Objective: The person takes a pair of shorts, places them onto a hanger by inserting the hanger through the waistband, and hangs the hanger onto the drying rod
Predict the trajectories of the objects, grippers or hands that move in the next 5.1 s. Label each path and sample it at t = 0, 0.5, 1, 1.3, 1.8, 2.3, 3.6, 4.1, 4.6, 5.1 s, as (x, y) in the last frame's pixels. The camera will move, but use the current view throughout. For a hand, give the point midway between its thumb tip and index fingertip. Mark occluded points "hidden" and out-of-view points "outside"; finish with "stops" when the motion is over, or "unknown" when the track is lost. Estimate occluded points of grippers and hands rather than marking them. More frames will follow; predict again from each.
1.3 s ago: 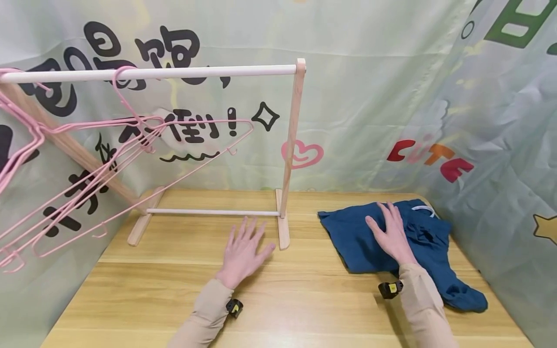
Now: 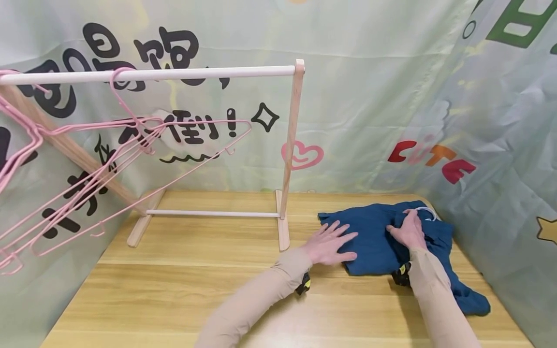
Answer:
dark blue shorts with white drawstring: (398, 247) (397, 246) (396, 246) (383, 244) (368, 253) (320, 248) (307, 278) (309, 279) (311, 278) (303, 265)
left hand: (362, 246) (370, 254) (365, 252) (361, 246) (328, 239) (276, 220) (293, 240) (313, 235) (311, 231) (281, 205)
right hand: (404, 219) (412, 223) (415, 223) (422, 218) (424, 208) (406, 193) (352, 231) (350, 230) (354, 228) (368, 210)

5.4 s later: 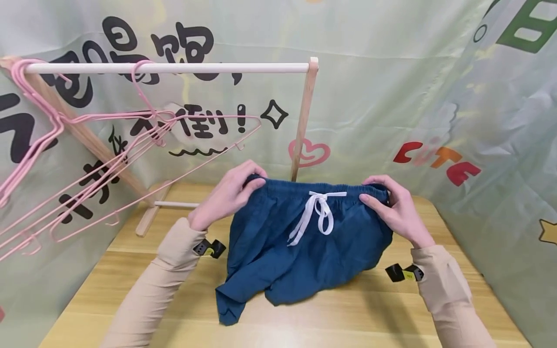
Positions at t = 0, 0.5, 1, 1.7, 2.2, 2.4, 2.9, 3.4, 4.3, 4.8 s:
dark blue shorts with white drawstring: (303, 240) (297, 214) (301, 186) (286, 247) (287, 251) stops
left hand: (269, 182) (249, 157) (235, 145) (241, 215) (235, 220) (234, 220) (237, 222) (216, 194) (140, 132) (144, 134)
right hand: (369, 191) (377, 170) (379, 158) (356, 225) (353, 225) (356, 227) (354, 227) (343, 229) stops

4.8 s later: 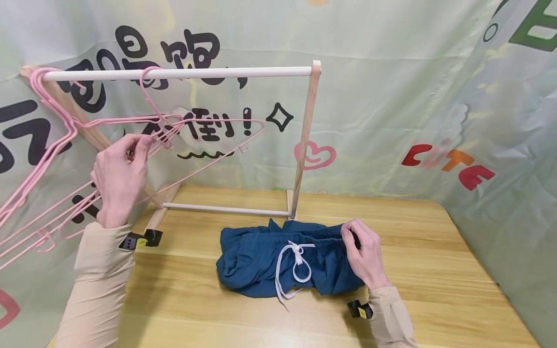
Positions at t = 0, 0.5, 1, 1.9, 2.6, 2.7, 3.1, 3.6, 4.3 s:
pink wire hanger: (162, 134) (161, 133) (149, 131) (180, 180) (219, 203) (222, 203) (226, 202) (233, 202) (249, 200)
left hand: (151, 137) (150, 136) (134, 131) (161, 180) (205, 198) (209, 198) (215, 195) (221, 192) (239, 189)

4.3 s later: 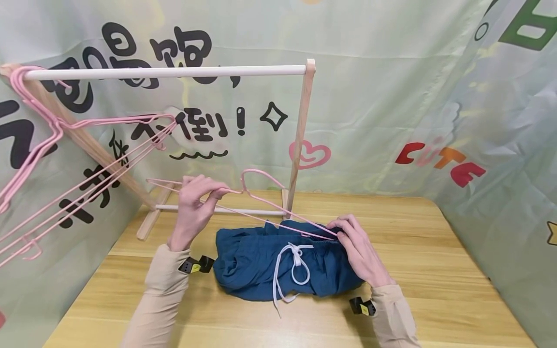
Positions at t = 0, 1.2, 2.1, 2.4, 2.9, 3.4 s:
dark blue shorts with white drawstring: (289, 262) (295, 264) (304, 267) stops
pink wire hanger: (244, 201) (302, 227) (321, 232) (320, 234) (328, 233) (352, 224)
left hand: (233, 190) (291, 220) (310, 229) (308, 231) (308, 231) (304, 246)
right hand: (339, 230) (338, 227) (332, 228) (327, 234) (336, 233) (362, 224)

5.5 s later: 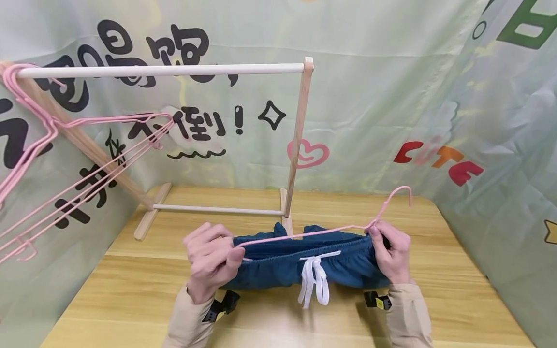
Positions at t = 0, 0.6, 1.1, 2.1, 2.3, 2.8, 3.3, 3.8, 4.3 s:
dark blue shorts with white drawstring: (306, 265) (303, 273) (289, 270) (266, 254) (261, 253) (260, 254) (255, 254) (182, 240) (151, 227)
pink wire hanger: (362, 234) (335, 237) (309, 233) (260, 203) (254, 201) (256, 203) (253, 203) (178, 181) (138, 154)
left hand: (237, 257) (269, 252) (268, 240) (220, 206) (214, 206) (214, 207) (209, 206) (126, 197) (79, 178)
right hand: (374, 231) (343, 236) (339, 227) (368, 226) (370, 225) (365, 227) (359, 224) (337, 201) (301, 160)

